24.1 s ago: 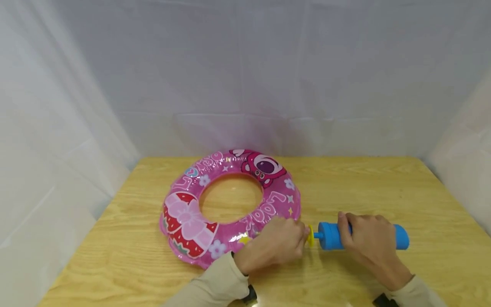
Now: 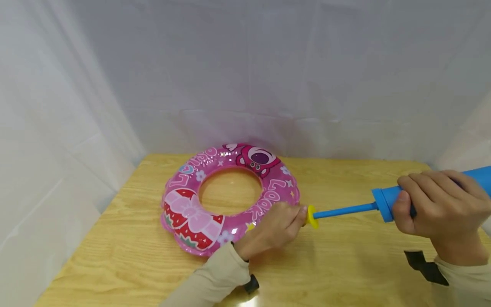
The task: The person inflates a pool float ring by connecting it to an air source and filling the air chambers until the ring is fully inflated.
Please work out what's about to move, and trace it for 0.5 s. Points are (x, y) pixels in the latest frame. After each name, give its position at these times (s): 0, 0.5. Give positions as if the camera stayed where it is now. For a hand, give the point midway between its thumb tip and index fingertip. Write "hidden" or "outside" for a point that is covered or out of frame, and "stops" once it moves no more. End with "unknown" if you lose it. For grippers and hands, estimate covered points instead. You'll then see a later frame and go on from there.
blue hand air pump: (413, 199) (433, 201)
right hand: (397, 186) (426, 185)

